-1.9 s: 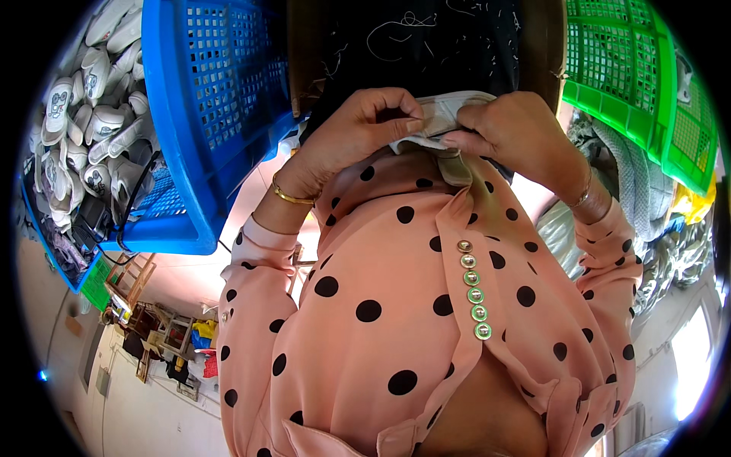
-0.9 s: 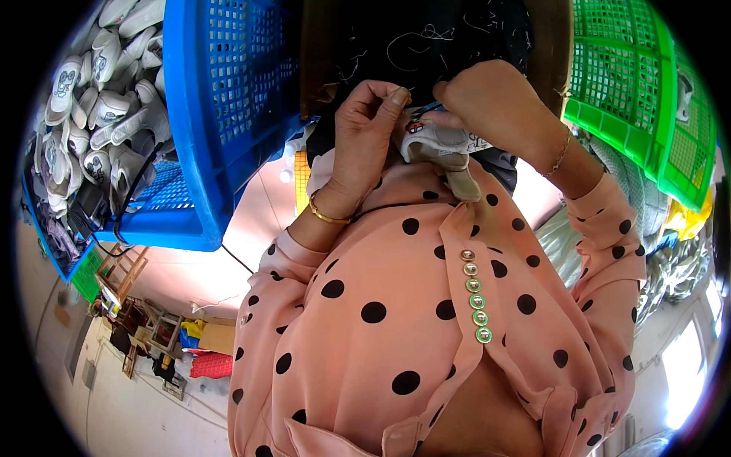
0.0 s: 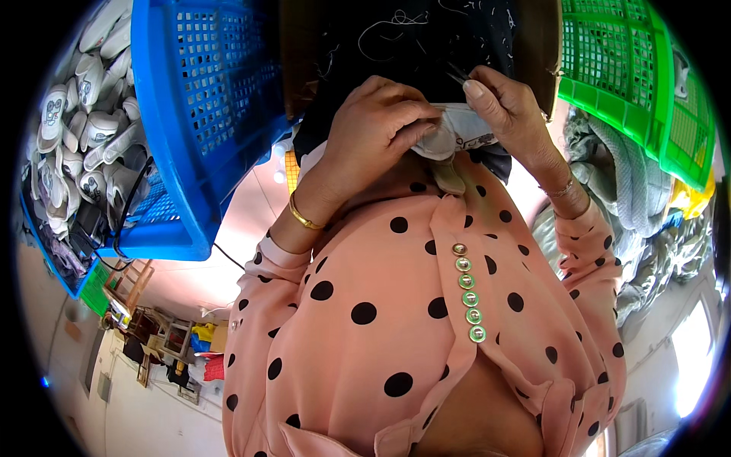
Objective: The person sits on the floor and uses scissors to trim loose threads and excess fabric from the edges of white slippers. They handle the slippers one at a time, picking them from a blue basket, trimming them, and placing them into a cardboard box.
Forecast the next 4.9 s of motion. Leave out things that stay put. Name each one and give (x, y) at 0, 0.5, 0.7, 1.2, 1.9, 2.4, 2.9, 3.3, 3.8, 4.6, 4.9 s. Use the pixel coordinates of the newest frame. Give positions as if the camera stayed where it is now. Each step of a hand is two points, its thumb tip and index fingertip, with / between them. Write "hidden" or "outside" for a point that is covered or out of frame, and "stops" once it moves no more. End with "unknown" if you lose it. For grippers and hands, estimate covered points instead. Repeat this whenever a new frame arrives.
small white slipper with cartoon print and strap: (448, 128) (444, 128) (443, 128) (438, 123) (443, 124) (449, 122) (451, 119) (457, 120) (458, 121) (437, 127) (427, 137)
small metal scissors: (461, 77) (472, 115) (466, 114) (466, 107) (477, 123) (482, 122) (485, 108) (487, 128) (475, 122) (455, 101) (464, 104)
left hand: (428, 126)/(435, 111) (430, 121)/(433, 113) (431, 118)/(429, 110) (406, 93)/(403, 83) (421, 124)/(431, 111) (420, 136)/(435, 126) (426, 134)/(437, 121) (437, 127)/(447, 116) (443, 120)/(443, 115) (424, 114)/(425, 99) (421, 113)/(423, 109)
right hand: (460, 83)/(468, 93) (468, 126)/(501, 118) (464, 127)/(500, 118) (462, 118)/(496, 111) (456, 128)/(467, 99) (471, 138)/(501, 133) (473, 122)/(495, 123) (475, 137)/(505, 135) (469, 137)/(500, 138) (456, 113)/(456, 95) (450, 122)/(447, 110)

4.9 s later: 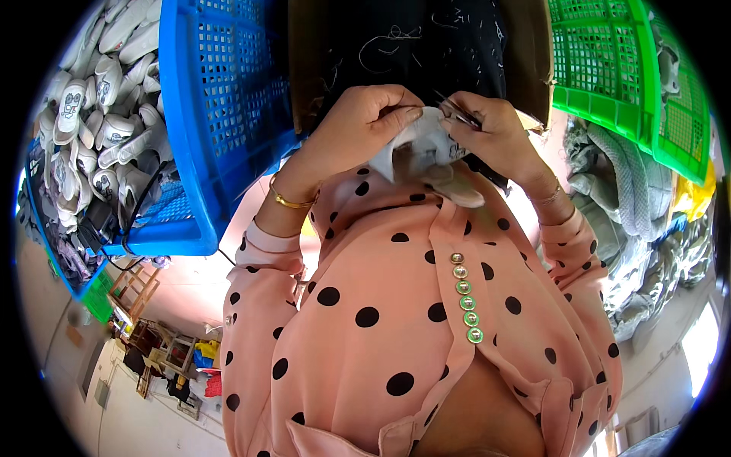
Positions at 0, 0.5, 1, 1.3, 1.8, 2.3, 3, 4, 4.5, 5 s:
small white slipper with cartoon print and strap: (425, 144) (418, 167) stops
small metal scissors: (459, 112) (457, 141) (448, 140) (447, 139) (454, 134) (448, 143) (447, 142) (441, 139) (449, 135) (441, 138)
left hand: (418, 120)/(420, 117) (411, 142)/(415, 140) (411, 143)/(416, 138) (411, 144)/(417, 137) (407, 144)/(416, 136) (409, 142)/(416, 135) (404, 142)/(412, 134) (402, 141)/(410, 136) unknown
right hand: (446, 129)/(443, 119) (445, 166)/(470, 137) (444, 159)/(469, 139) (443, 158)/(469, 139) (445, 152)/(471, 136) (446, 158)/(469, 135) (437, 158)/(466, 139) (430, 151)/(438, 145) (441, 155)/(464, 129) (437, 153)/(468, 136)

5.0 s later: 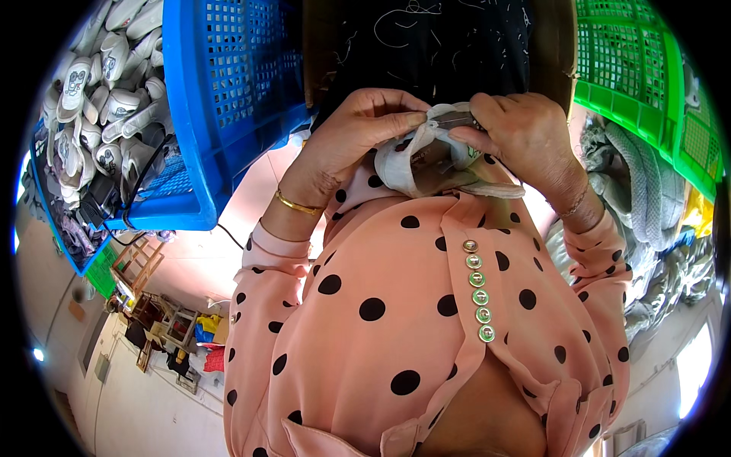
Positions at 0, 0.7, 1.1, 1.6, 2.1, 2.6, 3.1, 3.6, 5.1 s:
small white slipper with cartoon print and strap: (429, 149) (430, 147) (430, 147) (433, 148) (446, 148) (441, 147) (440, 146) (439, 144) (430, 153)
small metal scissors: (461, 119) (461, 118) (459, 121) (468, 104) (460, 91) (461, 89) (458, 89) (456, 88) (459, 117)
left hand: (422, 117)/(430, 112) (418, 114)/(428, 108) (421, 113)/(427, 108) (424, 113)/(431, 107) (422, 117)/(427, 101) (404, 92)/(393, 56) (400, 96)/(400, 67) (361, 60)/(343, 46) (415, 122)/(421, 116)
right hand: (456, 134)/(490, 119) (457, 138)/(486, 117) (455, 136)/(489, 121) (454, 116)/(456, 103) (447, 106)/(450, 105) (445, 104)/(449, 110) (445, 103)/(449, 110) (444, 100)/(450, 108) (451, 134)/(484, 113)

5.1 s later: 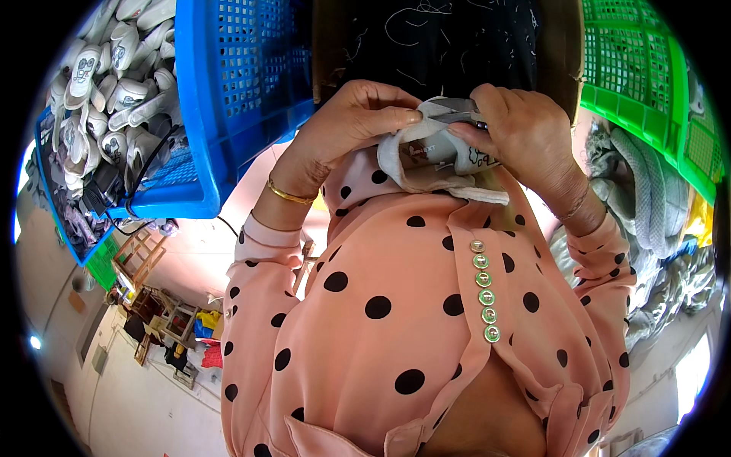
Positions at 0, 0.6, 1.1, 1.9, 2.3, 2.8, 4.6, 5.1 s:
small metal scissors: (466, 113) (459, 114) (462, 115) (460, 117) (459, 119) (456, 99) (473, 89) (471, 113)
right hand: (457, 130)/(491, 111) (449, 128)/(481, 112) (458, 133)/(490, 116) (459, 134)/(491, 119) (460, 134)/(490, 121) (444, 119)/(451, 104) (455, 104)/(470, 93) (453, 125)/(488, 113)

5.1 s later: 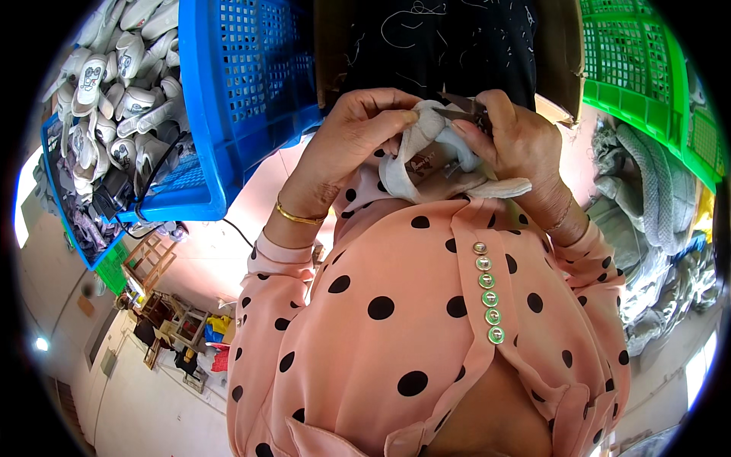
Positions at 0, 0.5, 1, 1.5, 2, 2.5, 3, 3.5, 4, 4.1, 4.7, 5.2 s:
small white slipper with cartoon print and strap: (434, 151) (434, 152) (435, 154) (437, 154) (437, 155) (441, 153) (444, 136) (489, 64) (498, 1) outside outside outside
small metal scissors: (471, 112) (470, 112) (469, 98) (469, 113) (466, 113) (476, 95) (518, 51) (554, 66) (605, 69) (600, 63) (573, 75) (570, 61)
left hand: (411, 115)/(424, 107) (413, 116)/(425, 110) (415, 121)/(427, 114) (412, 120)/(424, 112) (414, 123)/(427, 113) (419, 120)/(428, 113) (422, 108)/(432, 102) (452, 70)/(488, 55) (396, 22)/(407, 1) (434, 38)/(437, 10) (489, 47)/(482, 19) (495, 26)/outside
right hand: (453, 125)/(487, 111) (457, 128)/(486, 108) (453, 117)/(478, 107) (463, 130)/(494, 117) (462, 128)/(495, 119) (467, 119)/(480, 103) (500, 59)/(498, 53) (518, 75)/(519, 40) (556, 44)/(571, 22) (552, 42)/(568, 17) (521, 49)/(548, 16) (535, 54)/(528, 43)

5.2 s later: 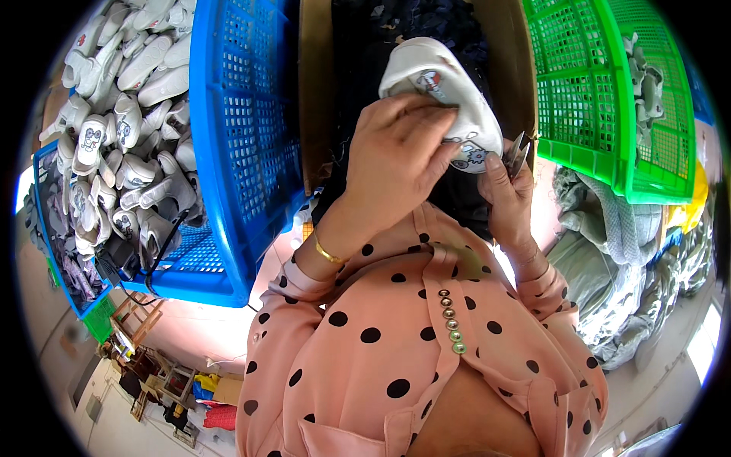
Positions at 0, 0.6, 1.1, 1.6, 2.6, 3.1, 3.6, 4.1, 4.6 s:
small white slipper with cartoon print and strap: (448, 103) (490, 105) (459, 123) (454, 141) (429, 218) (419, 220) (424, 220) (428, 214) (423, 222)
small metal scissors: (516, 157) (519, 162) (494, 176) (494, 199) (468, 178) (460, 181) (467, 180) (467, 173) (474, 183)
left hand: (454, 148)/(455, 122) (458, 150)/(469, 128) (456, 159)/(460, 127) (455, 174)/(455, 148) (427, 189)/(435, 180) (431, 198)/(435, 190) (431, 192)/(435, 184) (434, 189)/(436, 180) (435, 202)/(435, 192)
right hand: (487, 157)/(482, 144) (500, 157)/(496, 178) (477, 177)/(471, 191) (480, 191)/(466, 185) (466, 190)/(475, 190) (463, 191)/(471, 189) (468, 190)/(475, 186) (464, 185)/(471, 182) (462, 193)/(471, 188)

